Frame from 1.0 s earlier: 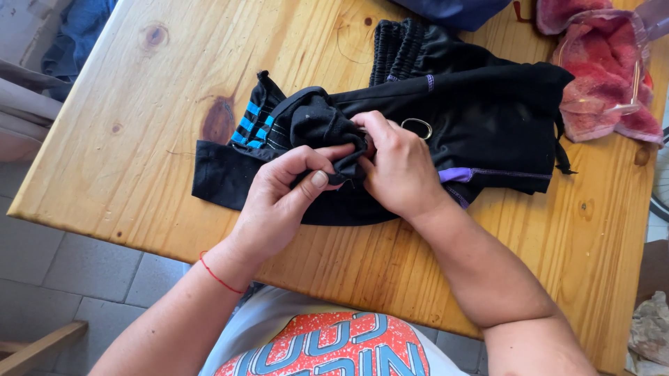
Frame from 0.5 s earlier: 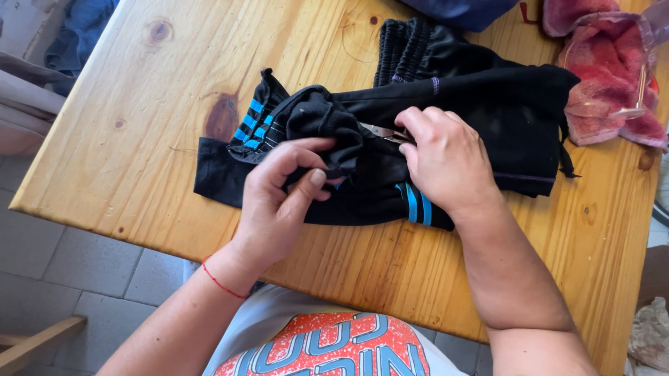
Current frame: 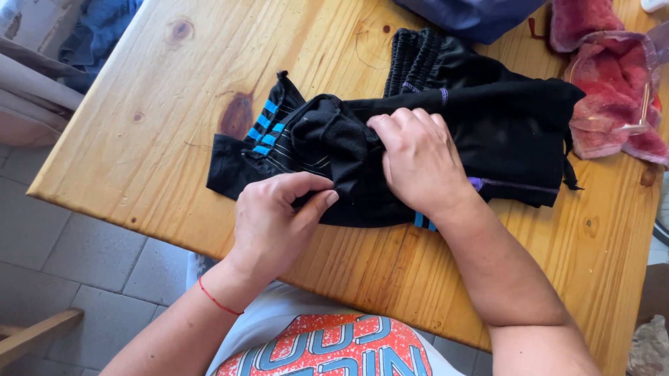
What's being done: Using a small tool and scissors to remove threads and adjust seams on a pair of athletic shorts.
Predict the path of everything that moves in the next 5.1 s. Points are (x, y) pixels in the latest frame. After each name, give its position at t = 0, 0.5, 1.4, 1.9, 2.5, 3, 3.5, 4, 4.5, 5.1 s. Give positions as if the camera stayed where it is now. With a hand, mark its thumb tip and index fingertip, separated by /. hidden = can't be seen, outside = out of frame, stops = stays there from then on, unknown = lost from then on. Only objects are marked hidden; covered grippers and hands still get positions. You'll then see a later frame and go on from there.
black athletic shorts with blue stripes: (380, 144) (385, 149) (395, 126) (376, 140) (375, 143) (373, 144) (364, 141) stops
small metal scissors: (442, 129) (492, 112) (323, 53) (350, 133) (351, 132) (336, 148) (366, 155) (370, 158) (363, 158) (373, 161)
left hand: (330, 192)/(331, 188) (318, 187)/(322, 180) (282, 84)/(263, 112) (314, 150)/(312, 145) (317, 157)/(314, 154) (301, 153)/(302, 148) (301, 154)/(300, 152) (302, 155)/(302, 155) stops
right hand: (396, 146)/(374, 126) (455, 101)/(446, 117) (281, 56)/(304, 86) (324, 139)/(323, 142) (316, 126)/(323, 138) (315, 140)/(305, 143) (331, 148)/(332, 148) (326, 156)/(342, 161) (320, 154)/(334, 159) (329, 157)/(350, 162)

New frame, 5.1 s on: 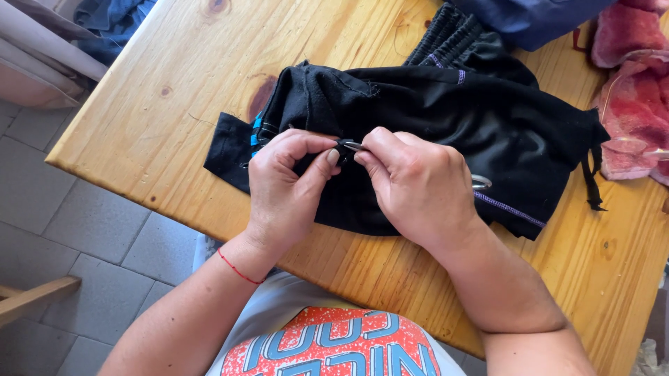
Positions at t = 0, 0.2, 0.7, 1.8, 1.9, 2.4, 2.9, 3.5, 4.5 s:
small metal scissors: (408, 162) (407, 162) (401, 161) (392, 142) (392, 142) (385, 143) (408, 165) (398, 163) (390, 162)
left hand: (335, 150)/(338, 150) (336, 150)/(338, 152) (338, 150)/(340, 152) (342, 159)/(344, 157) (352, 159)/(350, 156) (344, 159)/(344, 156) (337, 152)/(335, 154) (339, 154)/(337, 160) (340, 151)/(342, 150)
right hand: (360, 153)/(382, 160) (358, 154)/(379, 161) (356, 153)/(372, 158) (354, 141)/(368, 157) (354, 142)/(367, 157) (353, 146)/(365, 158) (361, 157)/(370, 159) (357, 157)/(365, 162) (351, 146)/(352, 155)

